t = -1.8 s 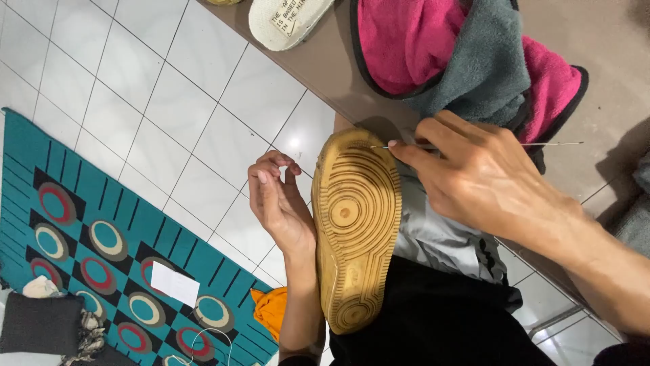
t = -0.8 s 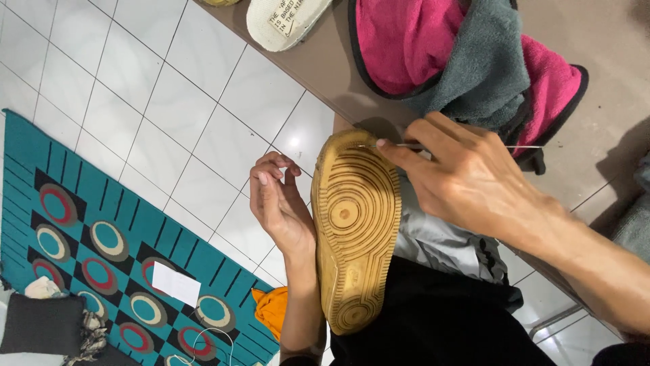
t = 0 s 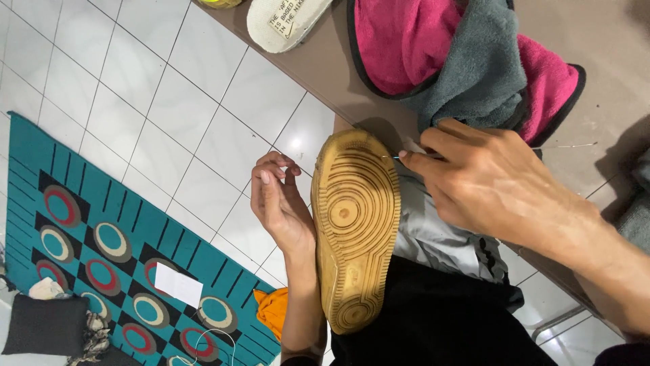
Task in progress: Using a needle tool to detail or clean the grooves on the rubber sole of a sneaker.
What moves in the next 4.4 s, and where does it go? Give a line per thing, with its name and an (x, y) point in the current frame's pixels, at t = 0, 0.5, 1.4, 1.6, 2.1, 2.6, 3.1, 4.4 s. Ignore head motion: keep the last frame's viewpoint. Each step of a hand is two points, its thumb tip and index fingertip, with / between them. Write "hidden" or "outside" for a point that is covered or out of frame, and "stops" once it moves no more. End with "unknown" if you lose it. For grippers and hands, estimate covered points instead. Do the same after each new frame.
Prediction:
metal needle pick tool: (475, 151) (428, 171) (452, 141) (461, 136) (477, 96) (367, 153) (360, 140) (429, 63)
gray and pink towel: (463, 66) (463, 66) (463, 66) (463, 66) (424, 54) (339, 119) (327, 112) (367, 111)
sneaker with tan rubber sole: (353, 230) (359, 229) (354, 229) (354, 230) (339, 239) (325, 256) (319, 257) (326, 252)
left hand: (266, 175)/(283, 182) (314, 198)/(323, 174) (275, 175)/(279, 191) (249, 174)/(276, 190) (257, 191)/(286, 182) (284, 178)/(289, 157) (274, 183)/(286, 157) (289, 191)/(261, 169)
right hand: (440, 166)/(411, 149) (410, 184)/(373, 177) (429, 149)/(393, 141) (439, 141)/(402, 132) (436, 92)/(434, 81) (335, 183)/(320, 179) (346, 156)/(312, 174) (398, 72)/(377, 65)

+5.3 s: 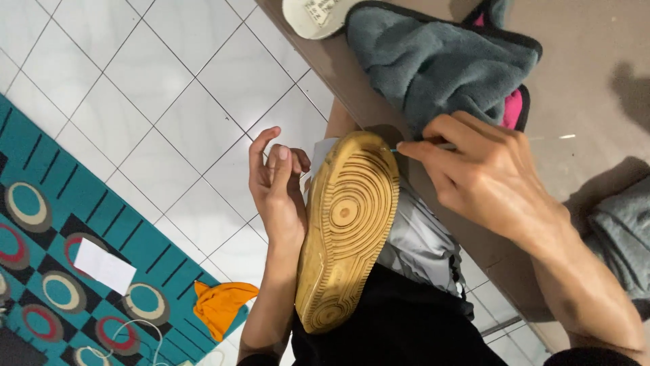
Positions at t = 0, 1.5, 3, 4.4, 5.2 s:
metal needle pick tool: (469, 144) (471, 175) (474, 149) (488, 154) (450, 166)
left hand: (287, 150)/(279, 128) (307, 155)/(292, 131) (295, 155)/(303, 152) (288, 151)/(301, 169) (303, 175)/(312, 160)
right hand: (438, 151)/(407, 147) (452, 181)/(419, 160) (431, 151)/(408, 147) (442, 165)/(422, 164) (426, 177)/(394, 167)

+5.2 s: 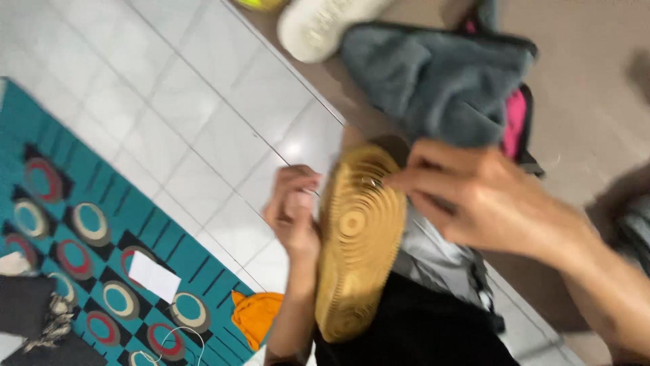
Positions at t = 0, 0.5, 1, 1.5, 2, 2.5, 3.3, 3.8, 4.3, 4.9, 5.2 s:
metal needle pick tool: (447, 178) (469, 131) (483, 101) (549, 96) (568, 76) (454, 170) (465, 175) (476, 174) (482, 183) (515, 115) (545, 120)
sneaker with tan rubber sole: (357, 242) (347, 238) (352, 248) stops
left hand: (309, 195)/(318, 182) (302, 177)/(312, 167) (300, 185)/(314, 176) (294, 184)/(311, 178) (299, 187)/(316, 182) (311, 183)/(320, 185) (308, 178)/(318, 186) stops

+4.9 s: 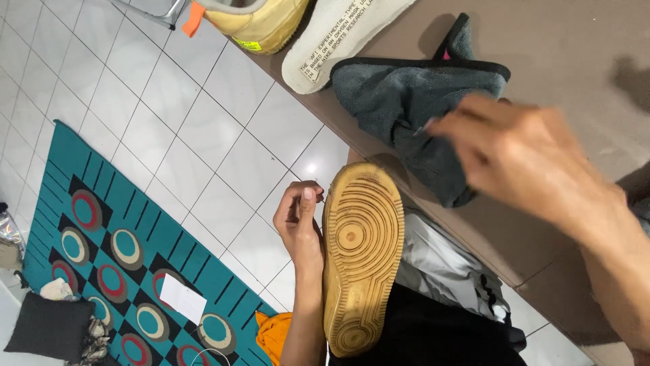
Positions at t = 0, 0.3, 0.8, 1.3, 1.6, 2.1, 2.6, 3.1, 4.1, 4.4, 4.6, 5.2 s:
metal needle pick tool: (498, 122) (526, 126) (442, 178) (442, 178) (445, 179) (463, 189) (485, 168) (549, 87) (452, 178) (461, 178) (456, 181) (453, 184)
left hand: (310, 191)/(319, 196) (307, 190)/(316, 195) (306, 192)/(315, 200) (297, 191)/(312, 211) (296, 191)/(311, 210) (296, 191)/(312, 209) (296, 190)/(312, 208) (295, 189)/(313, 208) (294, 190)/(313, 207) (295, 188)/(312, 205) (295, 186)/(308, 201) (300, 188)/(304, 190)
right hand: (473, 146)/(439, 133) (473, 138)/(447, 130) (415, 188)/(384, 179) (416, 191)/(381, 180) (413, 191)/(381, 179) (430, 204)/(395, 189) (460, 172)/(418, 165) (525, 76)/(497, 79) (420, 196)/(384, 183) (428, 199)/(398, 190) (421, 198)/(384, 187) (419, 202)/(387, 190)

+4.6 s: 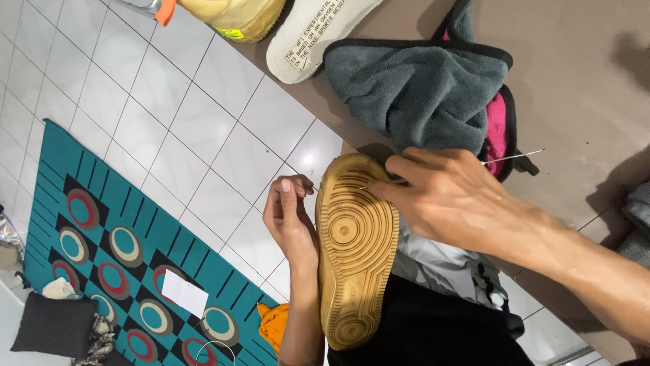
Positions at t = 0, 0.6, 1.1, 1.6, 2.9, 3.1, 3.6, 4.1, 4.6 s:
metal needle pick tool: (451, 171) (448, 174) (450, 172) (461, 181) (441, 169) (434, 177) (446, 179) (448, 181) (453, 194)
left hand: (286, 183)/(301, 198) (292, 185)/(297, 186) (291, 184)/(298, 185) (291, 185)/(298, 186) (284, 185)/(290, 188) stops
right hand: (416, 190)/(378, 179) (414, 194)/(381, 183) (421, 191)/(382, 180) (427, 195)/(395, 188) (415, 193)/(364, 182) (396, 194)/(371, 188) (411, 201)/(380, 191) (411, 204)/(373, 183) (418, 208)/(377, 194)

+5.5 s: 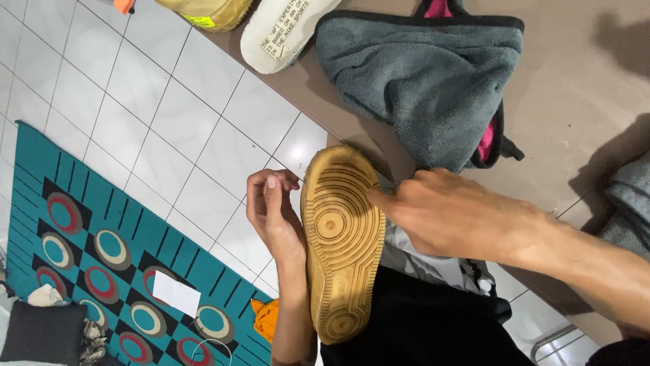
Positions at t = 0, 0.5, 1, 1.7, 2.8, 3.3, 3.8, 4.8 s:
metal needle pick tool: (447, 198) (448, 209) (548, 72) (585, 65) (579, 12) hidden hidden (425, 200)
left hand: (274, 180)/(281, 184) (274, 178)/(282, 182) (271, 180)/(279, 183) (272, 180)/(280, 183) (271, 182)/(280, 186) (275, 178)/(283, 183) (281, 177)/(289, 181) (284, 183)/(299, 201)
right hand: (417, 214)/(380, 203) (411, 222)/(378, 204) (497, 82)/(481, 82) (544, 63)/(538, 59) (545, 10)/(537, 14) unknown

